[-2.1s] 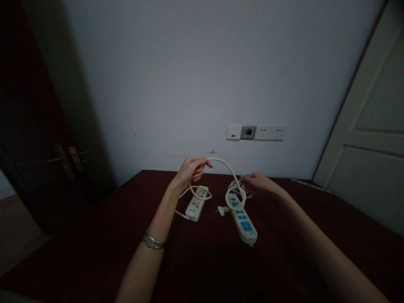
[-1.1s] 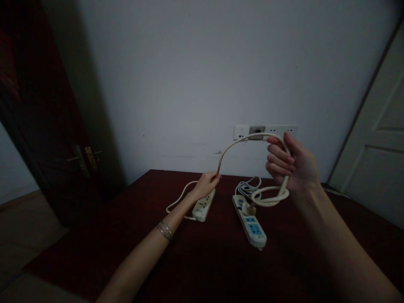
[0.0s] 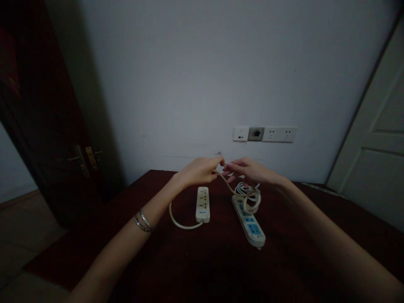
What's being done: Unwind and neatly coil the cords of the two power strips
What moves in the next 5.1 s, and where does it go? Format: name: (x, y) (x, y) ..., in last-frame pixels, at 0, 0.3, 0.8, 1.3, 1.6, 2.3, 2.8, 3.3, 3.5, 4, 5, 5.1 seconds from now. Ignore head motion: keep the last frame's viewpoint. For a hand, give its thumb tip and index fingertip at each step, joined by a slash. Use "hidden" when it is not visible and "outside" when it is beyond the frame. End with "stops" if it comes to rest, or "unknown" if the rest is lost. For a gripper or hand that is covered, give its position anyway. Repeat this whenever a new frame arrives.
left hand: (216, 174)/(224, 167) (218, 175)/(227, 169) (218, 170)/(217, 173) (205, 160)/(203, 165) (211, 162)/(209, 170) (213, 161)/(212, 167) (201, 159)/(203, 164) (193, 164)/(194, 168) (191, 164)/(192, 168) (191, 163)/(191, 167) (193, 149)/(197, 151) (188, 145)/(193, 148)
right hand: (225, 166)/(224, 174) (221, 174)/(230, 185) (235, 162)/(232, 170) (245, 204)/(236, 196) (229, 188)/(228, 183) (228, 172)/(233, 170) (223, 179)/(223, 174) (251, 186)/(250, 189) (257, 191)/(256, 197) (255, 200)/(255, 203) (222, 209)/(224, 202) (225, 216)/(224, 208)

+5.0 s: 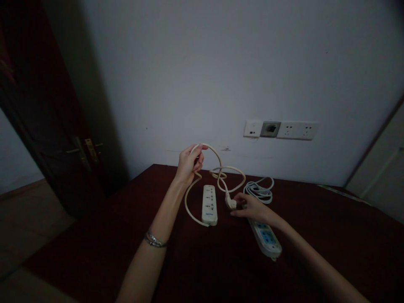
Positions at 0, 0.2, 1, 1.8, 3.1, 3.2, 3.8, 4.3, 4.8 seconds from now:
cream power strip with cord: (210, 205) (209, 205) (209, 205) (226, 209) (282, 145) (284, 150) (259, 165) (298, 155) (246, 177)
left hand: (204, 145)/(207, 149) (197, 141)/(203, 145) (166, 115)/(175, 120) (195, 103)/(210, 100) (206, 150)/(209, 149) (204, 150)/(208, 145) (226, 152)/(229, 140) (217, 157)/(212, 163) (230, 158)/(230, 160)
right hand: (232, 213)/(234, 205) (236, 222)/(234, 211) (218, 203)/(209, 191) (231, 220)/(233, 204) (296, 143)/(266, 147) (295, 149)/(267, 157) (258, 161)/(257, 162) (316, 156)/(266, 160) (242, 175)/(251, 164)

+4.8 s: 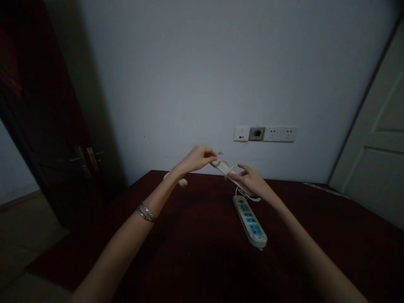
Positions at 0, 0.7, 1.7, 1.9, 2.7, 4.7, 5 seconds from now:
cream power strip with cord: (232, 175) (232, 164) (258, 160) (253, 158) (229, 164) (224, 177) (223, 179)
left hand: (217, 159)/(217, 161) (206, 160)/(207, 168) (232, 187)/(235, 192) (207, 165)/(212, 165) (218, 187)/(216, 193) (219, 187)/(213, 175) (221, 188)/(214, 177)
right hand: (230, 173)/(238, 165) (235, 162)/(232, 161) (260, 159)/(259, 160) (254, 161)/(259, 157) (235, 169)/(230, 164) unknown

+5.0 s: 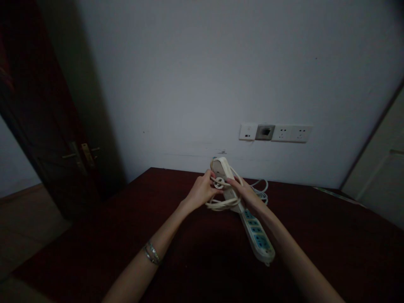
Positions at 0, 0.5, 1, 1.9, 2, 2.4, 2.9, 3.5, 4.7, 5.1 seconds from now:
cream power strip with cord: (227, 183) (224, 183) (222, 182) (228, 189) (228, 189) (228, 188) (229, 188) (231, 190) (226, 189) (225, 194)
left hand: (224, 194)/(217, 181) (218, 189)/(211, 180) (216, 188)/(209, 176) (218, 191)/(219, 185) (219, 191)/(218, 185) (220, 193)/(215, 185) (222, 191)/(216, 186) (219, 182)/(217, 183) (218, 184)/(212, 172) (214, 170)/(201, 160)
right hand: (228, 179)/(225, 176) (221, 187)/(229, 167) (223, 188)/(221, 180) (225, 190)/(233, 190) (225, 190)/(233, 190) (225, 191)/(233, 190) (228, 189)/(234, 190) (230, 186)/(238, 187) (225, 189)/(228, 172) (223, 193)/(220, 178)

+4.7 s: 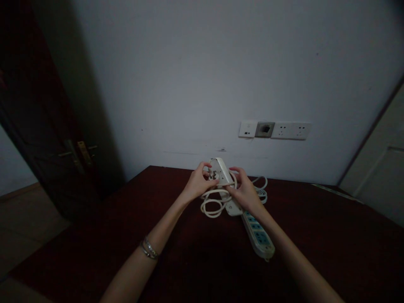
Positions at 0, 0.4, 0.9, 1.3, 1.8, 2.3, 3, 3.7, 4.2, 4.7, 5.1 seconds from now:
cream power strip with cord: (225, 186) (225, 191) (223, 202) (209, 207) (214, 214) (213, 211) (230, 188) (225, 184) (228, 187) (228, 182) (230, 183)
left hand: (218, 182)/(212, 169) (214, 167)/(201, 157) (213, 164)/(198, 156) (215, 166)/(203, 158) (227, 175)/(218, 166) (216, 163)/(213, 164) (234, 204)/(233, 198) (227, 206)/(231, 196) (223, 203)/(226, 190) (207, 184)/(214, 175) (213, 187)/(218, 178)
right hand: (225, 186)/(228, 169) (223, 190)/(220, 175) (223, 200)/(214, 180) (229, 182)/(214, 176) (216, 188)/(214, 177) (222, 180)/(218, 177) (248, 166)/(244, 159) (251, 165)/(246, 163) (250, 168)/(245, 170) (249, 172)/(246, 170) (241, 174)/(242, 168)

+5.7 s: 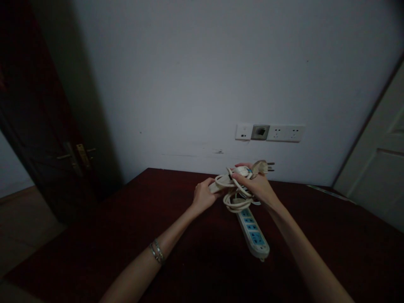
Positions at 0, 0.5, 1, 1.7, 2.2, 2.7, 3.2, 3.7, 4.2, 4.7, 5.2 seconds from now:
cream power strip with cord: (229, 181) (229, 186) (228, 201) (216, 201) (226, 217) (228, 233) (227, 230) (229, 233) (213, 198) (200, 187) (213, 206)
left hand: (225, 194)/(220, 184) (229, 206)/(225, 182) (224, 184)/(226, 182) (221, 182)/(221, 183) (221, 185)/(229, 190) (227, 188)/(230, 190) (232, 192)/(234, 190) (231, 195)/(235, 191) (203, 173)/(202, 168) (187, 166)/(187, 166) (205, 180)/(207, 178)
right hand: (232, 175)/(236, 168) (228, 180)/(232, 175) (223, 185)/(228, 181) (228, 172)/(227, 167) (226, 176)/(223, 180) (230, 171)/(227, 179) (236, 167)/(228, 181) (255, 160)/(253, 171) (235, 179)/(234, 172) (225, 197)/(210, 186) (248, 165)/(233, 167)

